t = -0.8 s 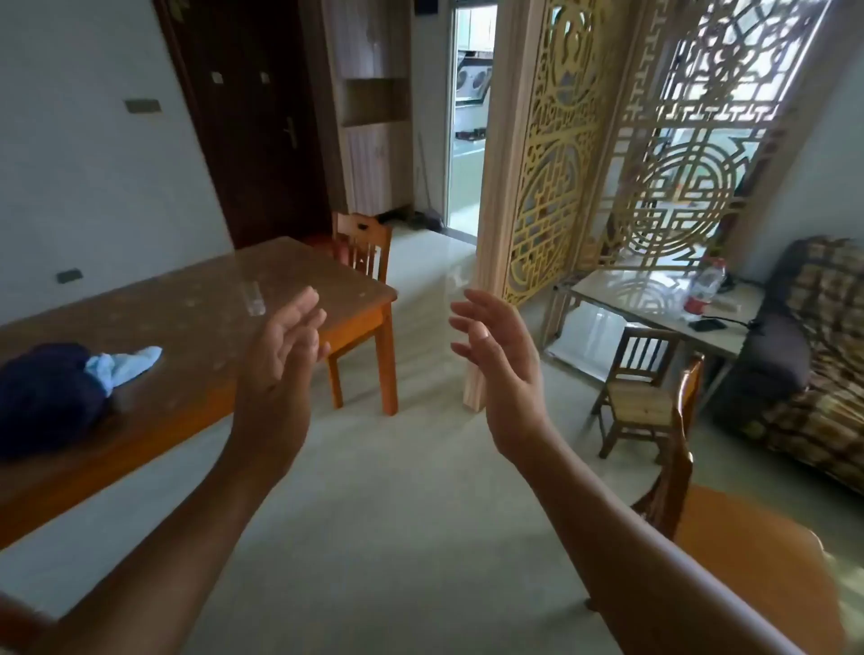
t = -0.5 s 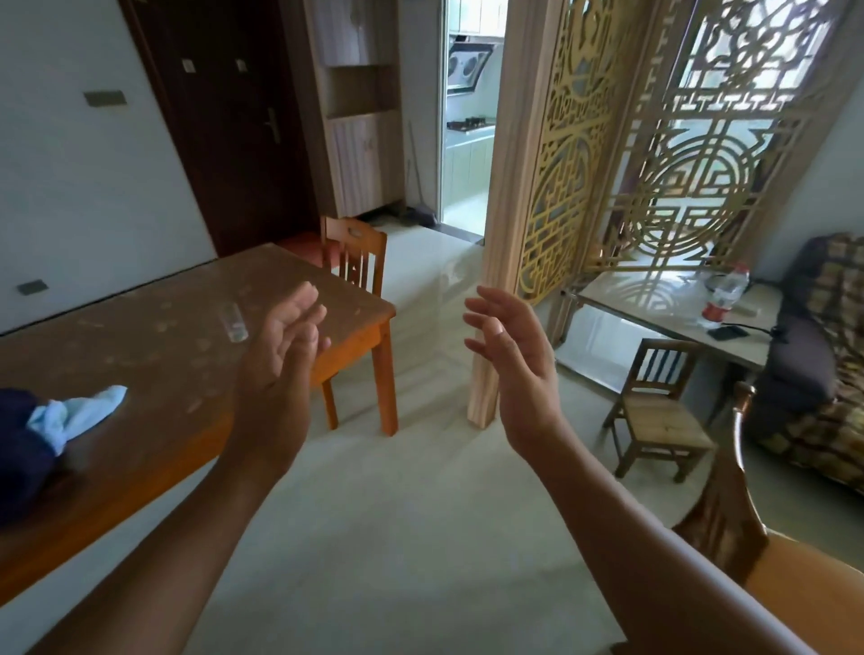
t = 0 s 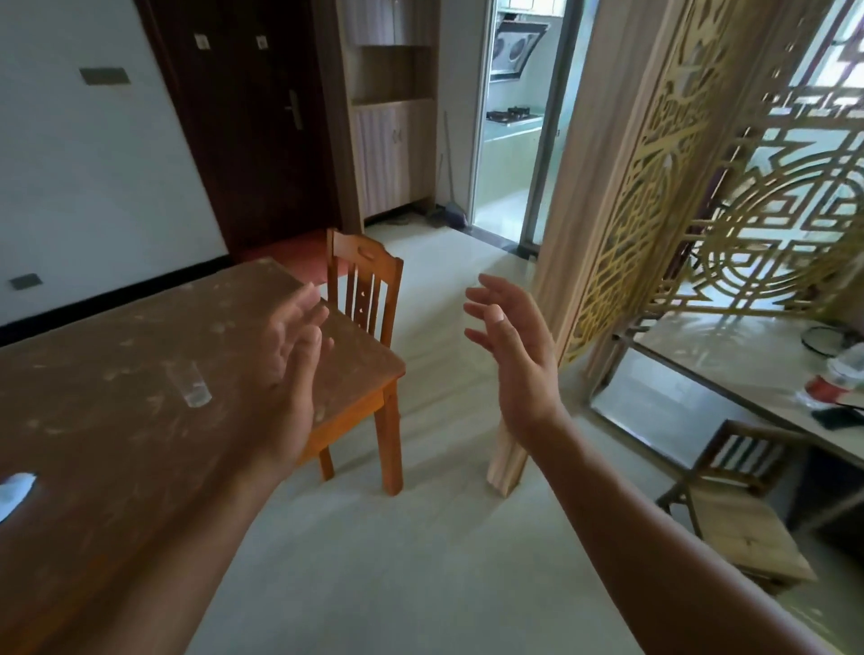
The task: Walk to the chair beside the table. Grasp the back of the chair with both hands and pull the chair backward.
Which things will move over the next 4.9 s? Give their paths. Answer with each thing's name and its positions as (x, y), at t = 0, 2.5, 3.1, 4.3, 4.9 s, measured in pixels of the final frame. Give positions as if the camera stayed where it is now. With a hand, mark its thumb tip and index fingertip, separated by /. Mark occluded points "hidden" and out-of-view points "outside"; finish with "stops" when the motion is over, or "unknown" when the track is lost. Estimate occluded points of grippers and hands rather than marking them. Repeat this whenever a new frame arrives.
left hand: (311, 322)/(314, 281) (331, 150)/(318, 142) (384, 140)/(371, 144) (380, 262)/(374, 266) (385, 261)/(385, 261)
right hand: (482, 304)/(476, 274) (341, 129)/(328, 131) (366, 136)/(358, 138) (357, 240)/(352, 240) (358, 239)/(357, 238)

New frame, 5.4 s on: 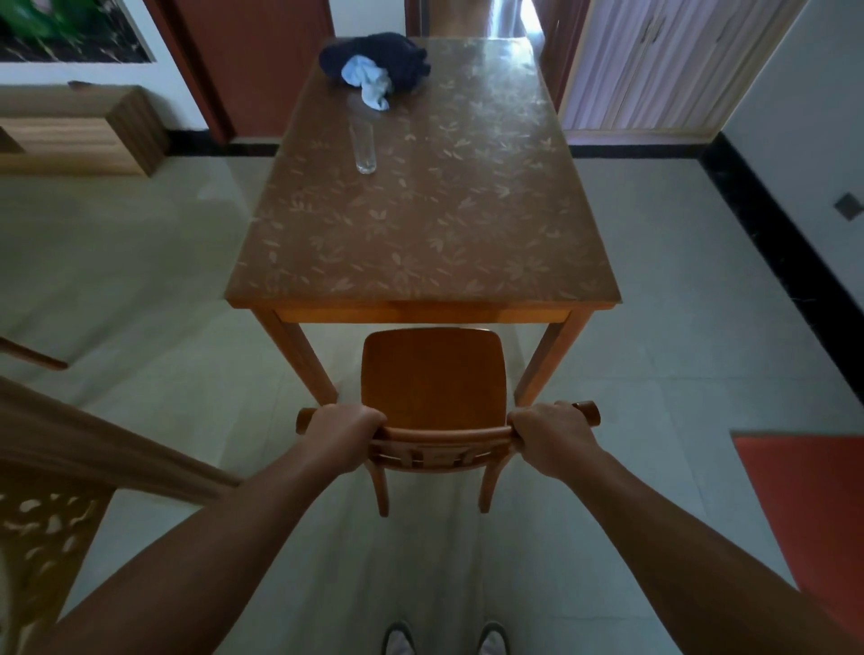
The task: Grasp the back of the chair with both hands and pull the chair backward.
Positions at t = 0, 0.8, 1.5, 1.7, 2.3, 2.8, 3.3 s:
orange-brown wooden dining chair: (435, 425) (435, 438) (455, 630) outside outside outside outside
left hand: (383, 434)/(383, 438) (355, 359)/(366, 361) (349, 580)/(361, 567) outside outside outside outside
right hand: (506, 434)/(511, 436) (515, 374)/(524, 363) (581, 610)/(583, 585) outside outside outside outside

